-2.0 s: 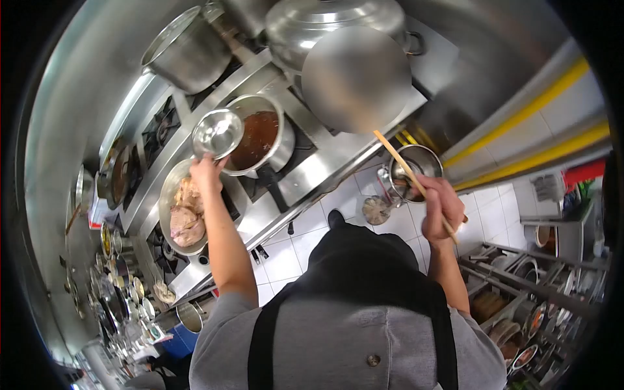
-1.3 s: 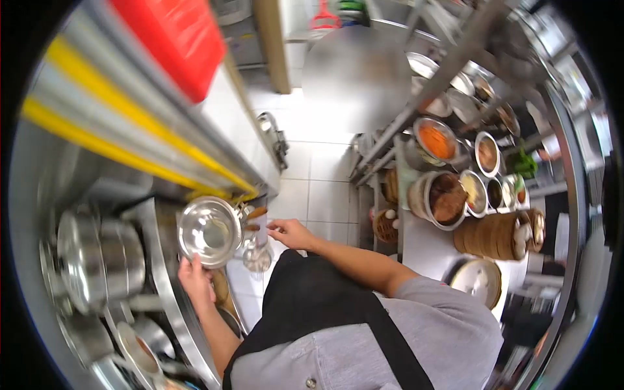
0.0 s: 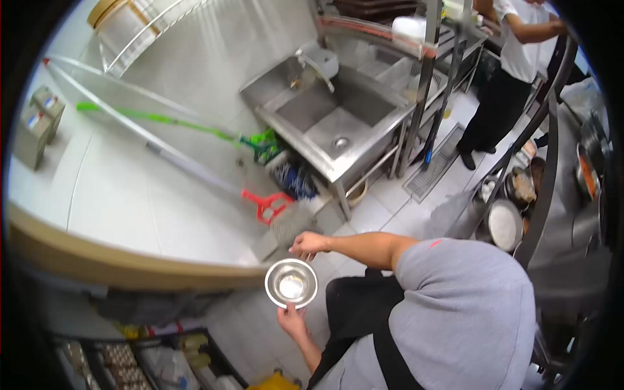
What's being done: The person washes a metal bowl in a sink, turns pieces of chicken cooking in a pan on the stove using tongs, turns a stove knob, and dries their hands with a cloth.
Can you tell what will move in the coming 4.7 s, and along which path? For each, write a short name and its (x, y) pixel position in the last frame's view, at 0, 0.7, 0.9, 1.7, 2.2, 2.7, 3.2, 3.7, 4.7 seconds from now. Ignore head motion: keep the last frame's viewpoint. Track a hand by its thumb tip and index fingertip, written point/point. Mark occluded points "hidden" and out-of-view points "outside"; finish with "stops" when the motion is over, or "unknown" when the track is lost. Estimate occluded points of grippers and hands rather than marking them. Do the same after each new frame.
small metal bowl: (292, 284) (347, 128) (348, 122) (333, 112) (329, 114) (333, 107) (328, 103) (324, 104) (478, 55)
left hand: (288, 300)/(289, 298) (294, 95)/(295, 97) (287, 85)/(286, 88) (289, 82)/(293, 87) (288, 81)/(293, 86) (289, 84)/(291, 89) (288, 84)/(292, 89) (290, 83)/(291, 85) (308, 104)/(306, 101)
right hand: (289, 249)/(295, 252) (362, 127)/(364, 130) (361, 121)/(365, 125) (342, 107)/(343, 113) (336, 116)/(340, 120) (337, 114)/(337, 116) (339, 102)/(333, 95) (335, 104)/(331, 100) (485, 69)/(479, 74)

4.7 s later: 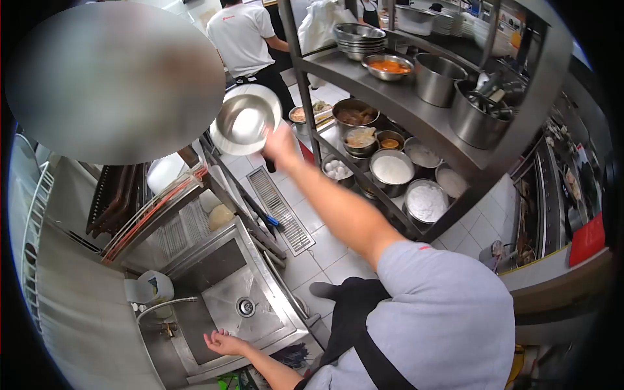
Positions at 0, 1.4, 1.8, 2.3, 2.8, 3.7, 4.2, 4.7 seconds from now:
metal tongs: hidden hidden hidden hidden hidden hidden (534, 232) (527, 250)
left hand: (212, 334)/(205, 333) (491, 217)/(486, 220) (533, 163)/(531, 164) (527, 93)/(525, 91) (516, 76)/(519, 79) (513, 88)/(512, 84) (523, 139)/(518, 138) (523, 172)/(521, 171)
right hand: (264, 123)/(262, 132) (505, 220)/(502, 224) (530, 200)/(526, 204) (546, 167)/(543, 169) (539, 96)/(539, 93) (537, 107)/(535, 104) (533, 230)/(531, 235) (525, 244)/(522, 246)

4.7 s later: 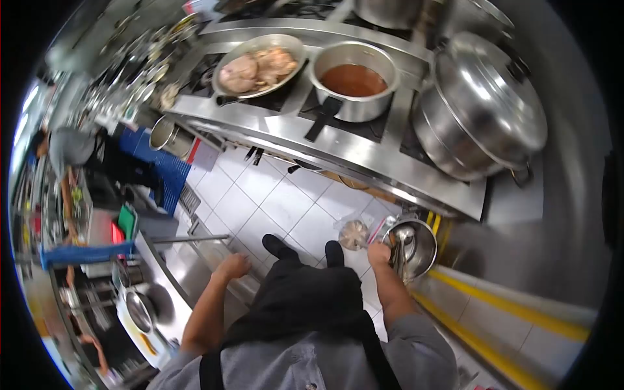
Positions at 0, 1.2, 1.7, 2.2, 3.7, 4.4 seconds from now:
metal tongs: (382, 234) (226, 95) (257, 58) (256, 69) (264, 79) (230, 67)
browned chicken piece: (274, 65) (274, 65) (274, 65) (259, 66) (215, 63) (143, 80)
left hand: (252, 266)/(248, 259) (185, 147)/(190, 142) (227, 88)/(233, 95) (237, 90)/(241, 92) (233, 90)/(239, 93) (229, 91)/(234, 93)
right hand: (374, 244)/(375, 246) (234, 103)/(249, 69) (262, 74)/(261, 53) (258, 82)/(263, 66) (266, 70)/(257, 87) (232, 88)/(237, 61)

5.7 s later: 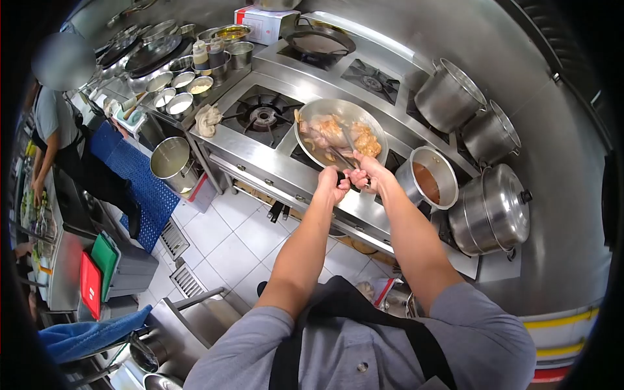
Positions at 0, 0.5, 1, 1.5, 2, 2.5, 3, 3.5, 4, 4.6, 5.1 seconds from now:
metal tongs: (346, 151) (372, 144) (361, 128) (352, 148) (346, 138) (358, 167) (357, 149) (356, 152) (281, 132) (277, 127) (311, 111)
small ginger slice: (296, 116) (296, 116) (296, 116) (296, 116) (296, 116) (296, 116) (296, 116) (296, 116) (296, 116) (281, 133) hidden
left hand: (338, 165)/(344, 167) (337, 164)/(342, 170) (338, 166)/(342, 168) (335, 164)/(341, 170) (332, 163)/(342, 166) (329, 165)/(339, 170) (332, 162)/(340, 170) (334, 164)/(342, 172) (307, 198)/(315, 208) (230, 231)/(238, 237) (230, 230)/(237, 236)
right hand: (354, 149)/(350, 169) (383, 165)/(396, 168) (372, 140)/(389, 140) (363, 162)/(373, 162) (361, 147)/(375, 153) (372, 174)/(385, 176) (367, 164)/(380, 159) (370, 169)/(381, 169) (300, 146)/(315, 144) (289, 136)/(294, 136) (321, 125)/(336, 127)

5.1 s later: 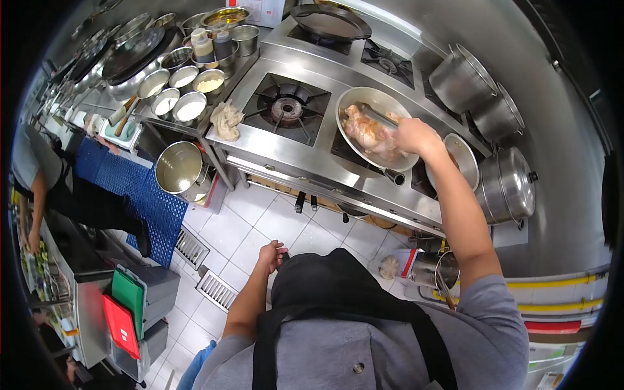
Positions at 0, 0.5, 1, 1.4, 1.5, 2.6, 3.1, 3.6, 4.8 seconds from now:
metal tongs: (378, 117) (361, 118) (404, 120) (413, 167) (413, 170) (417, 203) (423, 170) (430, 147) (441, 292)
browned chicken piece: (390, 145) (390, 145) (390, 145) (390, 145) (390, 145) (390, 145) (390, 145) (396, 128) (399, 135)
frying pan with black handle: (377, 129) (377, 129) (377, 129) (377, 129) (377, 129) (377, 129) (371, 127) (363, 124) (348, 112)
left hand: (276, 238)/(283, 243) (274, 239)/(281, 242) (322, 219)/(331, 227) (334, 190)/(330, 191) (335, 188)/(324, 189) (331, 191)/(324, 196) (396, 161)/(394, 164) (396, 165)/(394, 168) (293, 300)/(281, 300)
right hand: (394, 135)/(404, 134) (377, 132)/(381, 130) (422, 132)/(433, 134) (425, 194)/(433, 194) (427, 196)/(431, 200) (421, 210)/(420, 213) (433, 192)/(433, 190) (439, 167)/(437, 161) (441, 304)/(447, 304)

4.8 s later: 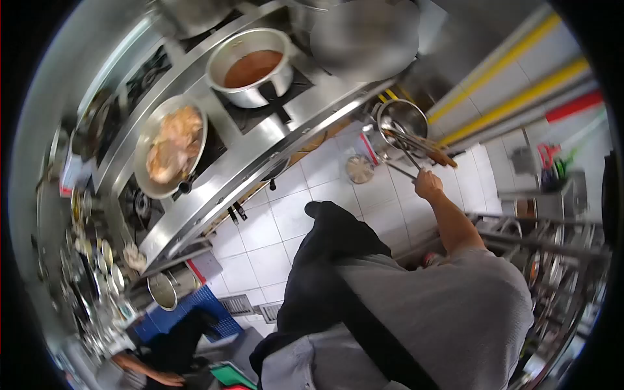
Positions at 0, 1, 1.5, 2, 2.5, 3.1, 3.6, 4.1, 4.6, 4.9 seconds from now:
blue towel: (255, 388) (255, 388) outside outside outside outside outside outside outside outside
left hand: (282, 298)/(280, 302) outside outside outside outside outside outside outside outside outside
right hand: (415, 180)/(424, 172) (246, 294)/(238, 290) outside outside outside outside unknown

